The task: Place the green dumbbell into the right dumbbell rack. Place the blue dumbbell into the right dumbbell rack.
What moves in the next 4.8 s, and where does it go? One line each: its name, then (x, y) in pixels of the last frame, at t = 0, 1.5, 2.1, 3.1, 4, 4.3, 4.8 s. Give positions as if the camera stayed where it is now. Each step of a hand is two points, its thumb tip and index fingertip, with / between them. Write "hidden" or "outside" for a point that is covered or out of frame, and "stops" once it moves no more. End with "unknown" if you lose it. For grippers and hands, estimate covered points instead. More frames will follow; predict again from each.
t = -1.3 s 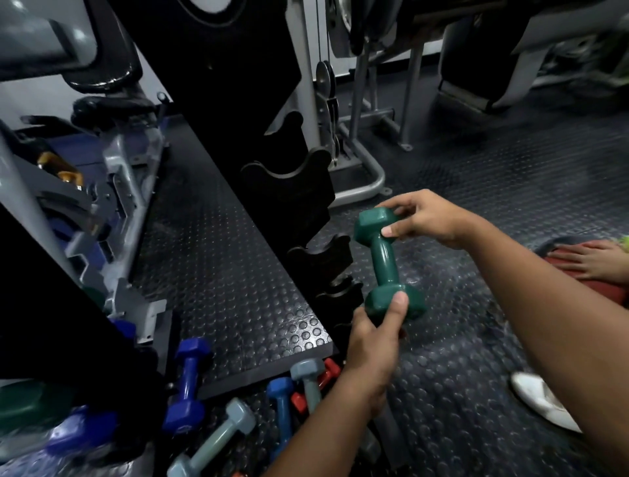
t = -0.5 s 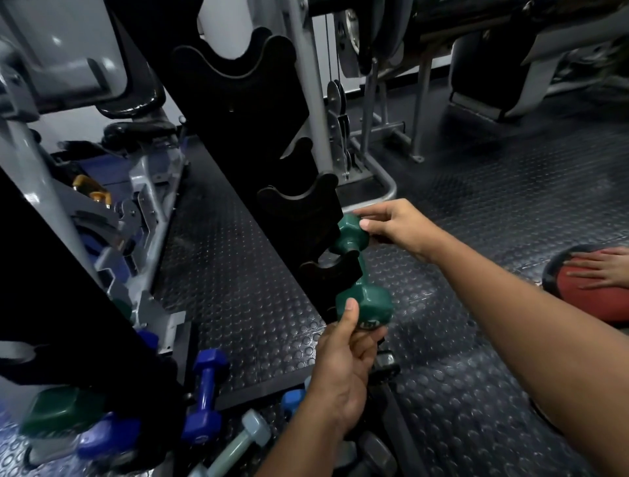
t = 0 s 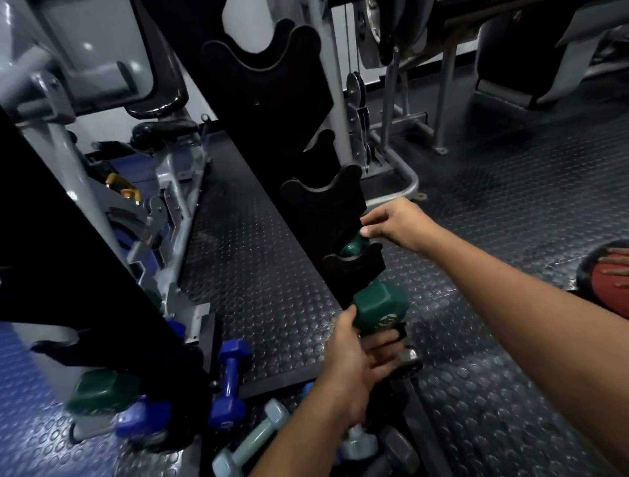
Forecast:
dark green dumbbell: (368, 277) (369, 296) stops
dark blue dumbbell: (231, 382) (231, 382) (225, 383) (251, 379) (325, 378) (371, 372) (418, 354)
left hand: (354, 305)/(382, 316) (204, 453)/(197, 468) (226, 404)/(224, 429) (241, 395)/(240, 405) (297, 384)/(285, 384) (342, 378)/(328, 377) (399, 364)/(385, 378)
right hand: (362, 235)/(358, 226) (303, 399)/(303, 392) (271, 385)/(273, 388) (268, 361)/(272, 356) (344, 375)/(369, 372) (396, 370)/(423, 365) (445, 338)/(461, 326)

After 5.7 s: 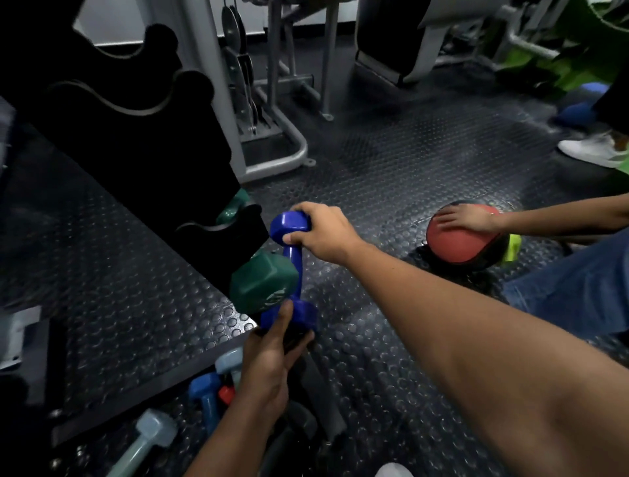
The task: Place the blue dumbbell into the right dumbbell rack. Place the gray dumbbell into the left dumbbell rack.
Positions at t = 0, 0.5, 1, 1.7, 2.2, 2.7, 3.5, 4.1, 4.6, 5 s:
dark blue dumbbell: (292, 270) (288, 308) (285, 313) stops
gray dumbbell: (290, 433) (290, 433) (290, 433) (290, 433) (290, 433) (290, 433) (278, 446) (280, 450) (246, 448) (143, 435)
left hand: (289, 308)/(289, 307) (267, 312)/(293, 313) (311, 350)/(297, 351) (235, 408)/(196, 366) outside outside outside outside outside outside
right hand: (286, 241)/(292, 217) (266, 244)/(266, 246) (317, 243)/(295, 227) (311, 332)/(304, 306) (202, 476)/(213, 438) outside/(178, 457) (282, 444)/(292, 416) (293, 431)/(290, 406) (269, 454)/(273, 410) (147, 468)/(173, 405)

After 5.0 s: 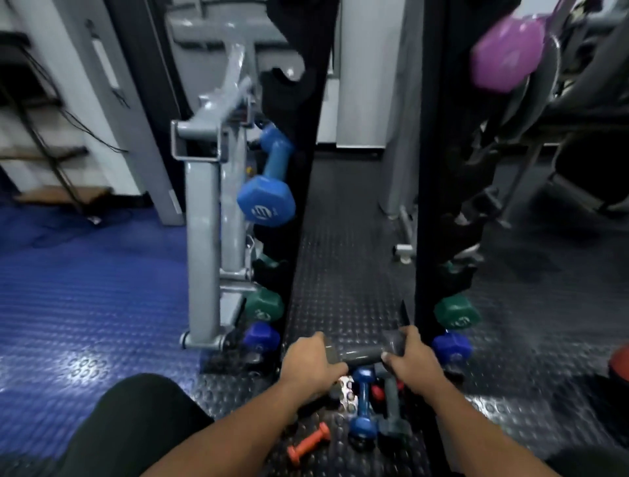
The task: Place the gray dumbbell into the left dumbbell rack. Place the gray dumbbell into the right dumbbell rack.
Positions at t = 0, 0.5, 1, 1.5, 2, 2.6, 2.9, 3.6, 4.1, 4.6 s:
gray dumbbell: (362, 354) (278, 317) (234, 257) (244, 231) (261, 253) (259, 249) (261, 260) stops
gray dumbbell: (240, 471) (240, 471) (240, 471) (240, 471) (240, 471) (240, 471) (240, 471) (240, 471) (237, 475) (243, 456)
left hand: (345, 366)/(326, 354) (246, 313)/(224, 298) (209, 243)/(196, 229) (239, 210)/(232, 196) (254, 233)/(261, 219) (249, 218)/(257, 214) (236, 252)/(238, 250) (230, 413)/(225, 414) (217, 438)/(201, 420) (218, 444)/(206, 440)
right hand: (385, 355)/(398, 338) (325, 341)/(315, 308) (260, 291)/(268, 257) (250, 264)/(258, 241) (264, 265)/(269, 239) (269, 265)/(266, 236) (278, 300)/(288, 271) (257, 414)/(271, 387) (225, 476)/(257, 462) (254, 459)/(268, 436)

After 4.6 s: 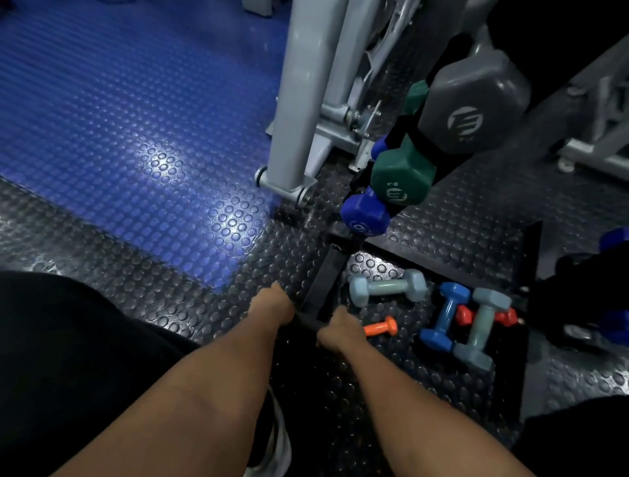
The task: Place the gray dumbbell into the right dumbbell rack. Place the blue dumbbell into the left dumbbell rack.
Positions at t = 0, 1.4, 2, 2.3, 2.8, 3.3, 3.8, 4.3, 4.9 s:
gray dumbbell: (308, 323) outside outside outside outside outside outside outside outside
left hand: (286, 303)/(274, 292) outside outside outside outside outside outside outside outside
right hand: (322, 336)/(338, 318) outside outside outside outside outside outside outside outside

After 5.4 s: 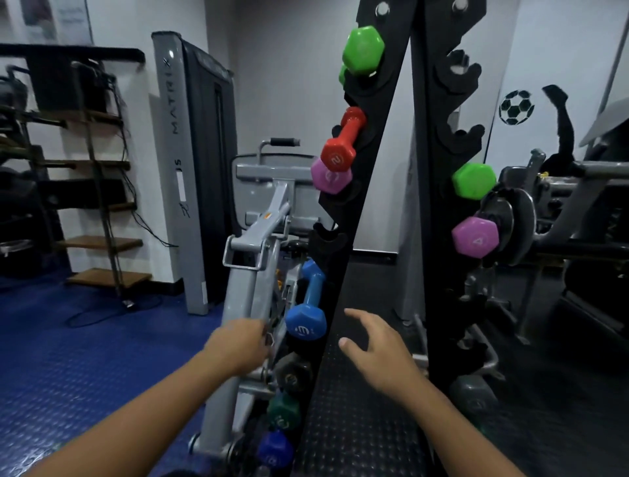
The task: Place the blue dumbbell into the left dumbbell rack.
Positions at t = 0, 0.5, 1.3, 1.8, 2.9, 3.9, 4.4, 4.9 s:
bright blue dumbbell: (311, 300) (311, 300) (315, 297) (313, 281) (305, 262) (311, 281) (313, 271) (313, 271)
left hand: (274, 347)/(262, 334) (299, 266)/(297, 246) (308, 270)/(306, 259) (299, 261)/(298, 251) (299, 244)/(300, 238) (306, 265)/(318, 254) (299, 215)/(306, 207) (302, 135)/(306, 134)
right hand: (343, 335)/(347, 305) (305, 323)/(316, 281) (323, 329)/(317, 300) (337, 312)/(324, 285) (318, 281)/(316, 255) (317, 287)/(310, 261) (322, 264)/(317, 238) (354, 181)/(355, 159)

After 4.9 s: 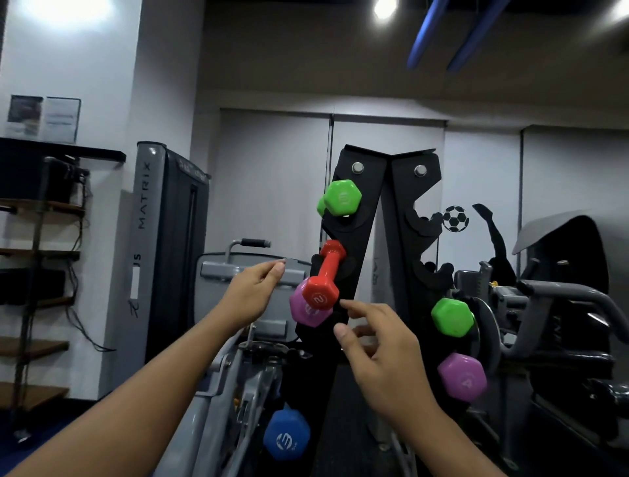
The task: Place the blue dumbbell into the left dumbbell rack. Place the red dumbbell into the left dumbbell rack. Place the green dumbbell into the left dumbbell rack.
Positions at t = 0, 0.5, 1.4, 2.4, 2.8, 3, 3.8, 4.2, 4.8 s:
pink dumbbell: (310, 306) (310, 306) (310, 306) (310, 306) (310, 306) (310, 306) (305, 301) (294, 295) (281, 352)
left hand: (282, 265)/(285, 259) (326, 246)/(333, 239) (312, 231)/(319, 226) (327, 204)/(331, 205) (331, 205)/(335, 206) (326, 203)/(330, 209) (314, 283)/(314, 288) (294, 268)/(298, 274) (280, 321)/(282, 322)
right hand: (340, 327)/(341, 303) (319, 292)/(321, 265) (339, 264)/(343, 243) (343, 194)/(351, 183) (343, 198)/(349, 180) (343, 200)/(355, 182) (310, 302)/(319, 286) (298, 302)/(304, 306) (285, 369)/(295, 336)

